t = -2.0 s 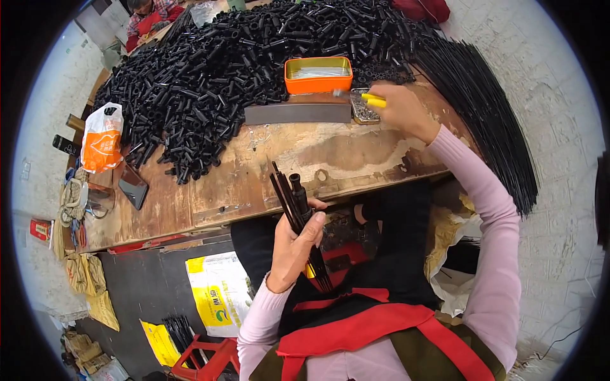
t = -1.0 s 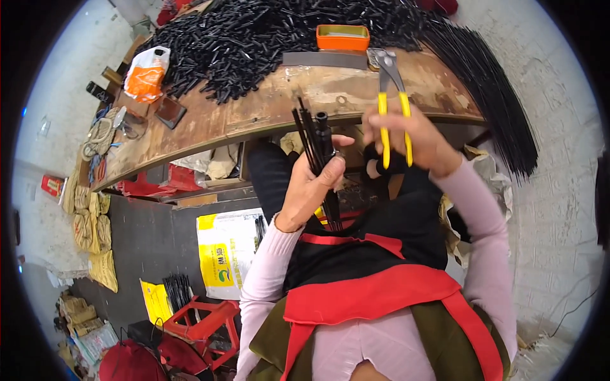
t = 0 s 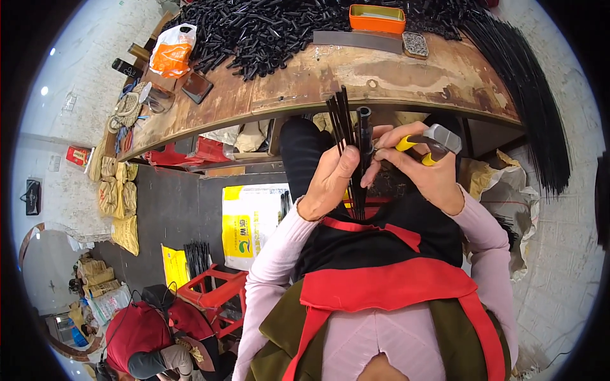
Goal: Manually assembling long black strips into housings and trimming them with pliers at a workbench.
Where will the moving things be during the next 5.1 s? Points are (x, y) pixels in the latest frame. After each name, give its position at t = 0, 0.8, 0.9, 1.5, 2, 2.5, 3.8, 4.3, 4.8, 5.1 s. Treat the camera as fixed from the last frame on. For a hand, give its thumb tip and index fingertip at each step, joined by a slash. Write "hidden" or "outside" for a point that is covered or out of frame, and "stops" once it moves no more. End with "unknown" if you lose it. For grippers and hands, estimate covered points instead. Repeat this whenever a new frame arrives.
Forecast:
yellow-handled pliers: (429, 145) (403, 162) (405, 164) (408, 172) (395, 119) (432, 81) stops
black rib bundle with tube housing: (353, 152) (345, 147) (346, 149) (341, 153) (341, 124) (321, 137) (374, 169) (371, 162) (369, 175) (368, 162)
left hand: (351, 145)/(383, 133) (337, 136)/(376, 138) (339, 136)/(377, 141) (334, 143)/(374, 149) (332, 104)/(362, 111) (210, 116)/(233, 102) (370, 159)/(372, 147) (375, 155)/(371, 149) (361, 165)/(359, 157) (364, 146)/(359, 139)
right hand: (384, 158)/(386, 147) (410, 176)/(405, 170) (409, 175)/(401, 166) (411, 179)/(408, 182) (400, 132)/(402, 123) (404, 221)/(379, 191) (377, 164)/(386, 141) (375, 167)/(388, 150) (379, 182)/(389, 161) (380, 156)/(394, 139)

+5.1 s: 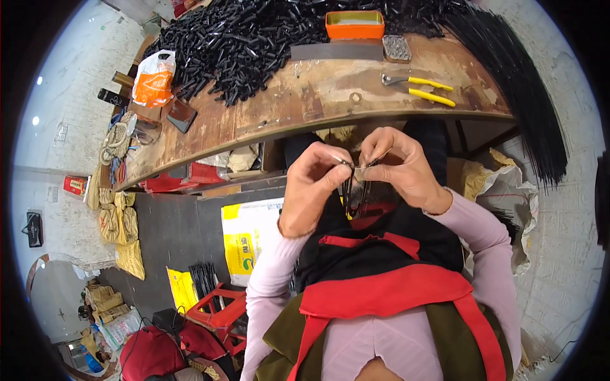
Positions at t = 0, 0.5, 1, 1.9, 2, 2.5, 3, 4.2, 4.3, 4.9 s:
black rib bundle with tube housing: (355, 190) (366, 173) (365, 160) (395, 195) (393, 205) (397, 199) (403, 201) (384, 167) (371, 173) (323, 173)
small black plastic cap: hidden hidden hidden (422, 152) (425, 155) (425, 161) (431, 158) (365, 132) (350, 131) (299, 127)
left hand: (349, 174)/(344, 167) (358, 167)/(355, 161) (369, 164)/(364, 155) (415, 187)/(419, 162) (416, 191)/(421, 166) (416, 188)/(420, 170) (423, 183)/(422, 167) (390, 153)/(359, 126) (373, 152)/(335, 118) (302, 139)/(303, 111)
right hand: (366, 182)/(379, 163) (382, 147)/(380, 138) (403, 36)/(397, 26) (435, 159)/(422, 130) (439, 164)/(429, 142) (436, 163)/(433, 156) (430, 175)/(440, 162) (392, 172)/(390, 161) (373, 179)/(371, 174) (324, 176)/(324, 171)

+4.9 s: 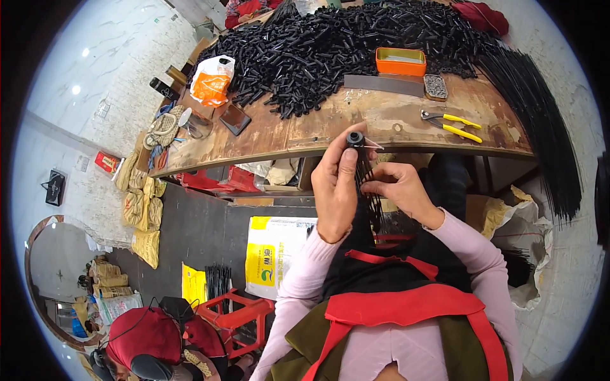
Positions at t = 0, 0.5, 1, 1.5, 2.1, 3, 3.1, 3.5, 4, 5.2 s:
yellow-handled pliers: (450, 124) (450, 124) (445, 121) (418, 175) (422, 214) (431, 204) (437, 225) (432, 205) (424, 204) (433, 93)
black rib bundle with tube housing: (367, 183) (371, 186) (377, 165) (376, 192) (386, 231) (387, 215) (387, 219) (387, 209) (391, 214) (373, 166)
small black plastic cap: (355, 139) (351, 142) (366, 135) (367, 162) (380, 208) (379, 190) (378, 197) (375, 182) (381, 185) (362, 144)
left hand: (357, 148)/(359, 127) (362, 145)/(357, 127) (376, 139)/(381, 143) (386, 166)/(385, 160) (401, 223)/(407, 195) (403, 209)/(406, 178) (400, 213)/(406, 181) (394, 196)/(401, 171) (396, 199)/(408, 184) (366, 144)/(378, 137)
right hand: (365, 188)/(365, 184) (373, 187)/(376, 184) (450, 131)/(452, 112) (429, 182)/(415, 152) (444, 219)/(429, 190) (447, 218)/(450, 190) (445, 245)/(436, 226) (444, 217)/(440, 195) (430, 220)/(425, 197) (447, 100)/(443, 91)

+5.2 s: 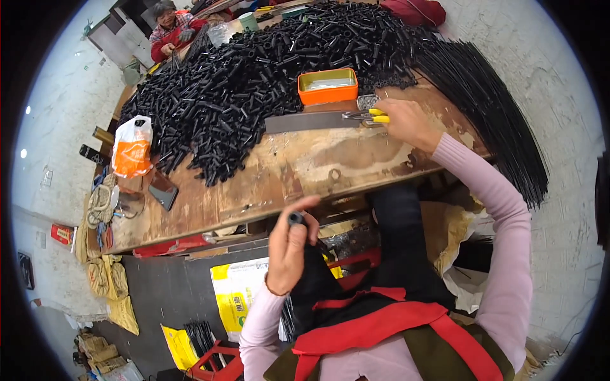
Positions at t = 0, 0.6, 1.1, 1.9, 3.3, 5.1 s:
yellow-handled pliers: (368, 116) (389, 84) (400, 153) (426, 262) (380, 263) (442, 140)
black rib bundle with tube housing: (313, 243) (339, 251) (327, 254) (361, 254) (346, 247) (239, 322)
small black plastic cap: (295, 220) (329, 231) (318, 260) (361, 271) (337, 252) hidden
left hand: (300, 225)/(313, 201) (336, 236)/(345, 217) (323, 265)/(334, 232) (354, 279)/(376, 246) (325, 258)/(350, 252) (157, 251)/(136, 237)
right hand: (386, 120)/(379, 111) (377, 93)/(377, 100) (378, 176)/(373, 174) (382, 276)/(386, 271) (384, 274)/(369, 253) (448, 113)/(447, 100)

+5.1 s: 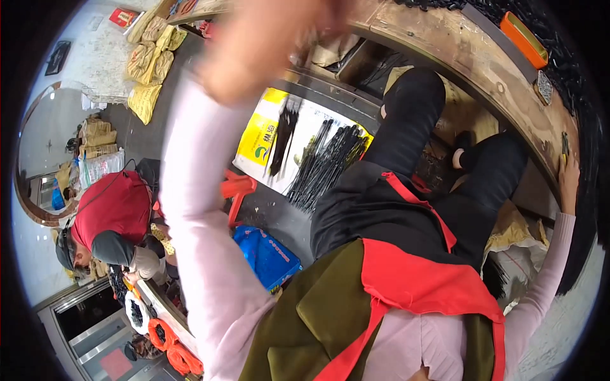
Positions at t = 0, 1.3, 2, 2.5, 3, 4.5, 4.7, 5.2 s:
left hand: outside (467, 215)/(476, 208) (468, 212)/(470, 211) (465, 219)/(472, 215) (450, 197)/(451, 197) (567, 84)/(569, 99) (552, 58)/(558, 77) (539, 46)/(539, 51)
right hand: (564, 158)/(571, 151) (581, 184)/(586, 183) (585, 199)/(586, 204) unknown

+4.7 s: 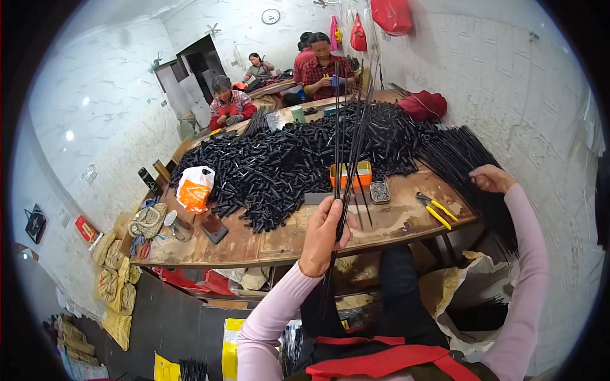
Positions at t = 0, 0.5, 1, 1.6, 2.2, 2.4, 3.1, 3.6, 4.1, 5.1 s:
bunch of long black ribs: (345, 176) (325, 183) (324, 206) (331, 223) (345, 219) (346, 245) (339, 224) (338, 216) (334, 211) (332, 218)
thin silver wire: hidden hidden hidden hidden hidden hidden hidden hidden (346, 171) (337, 202)
left hand: (336, 200)/(353, 200) (328, 202)/(332, 203) (322, 239)/(337, 229) (323, 218)/(349, 217) (317, 219)/(347, 219) (327, 205)/(351, 211) (336, 228)/(337, 218) (343, 234)/(346, 221) (337, 215)/(337, 201) (332, 210)/(336, 201)
right hand: (472, 173)/(476, 180) (343, 193)/(349, 197) (311, 83)/(293, 101) (330, 156)/(309, 169) (339, 238)/(335, 233) (350, 282)/(344, 276) (345, 250)/(338, 243) (356, 173)/(355, 170) (354, 180)/(345, 173) (365, 209)/(344, 194)

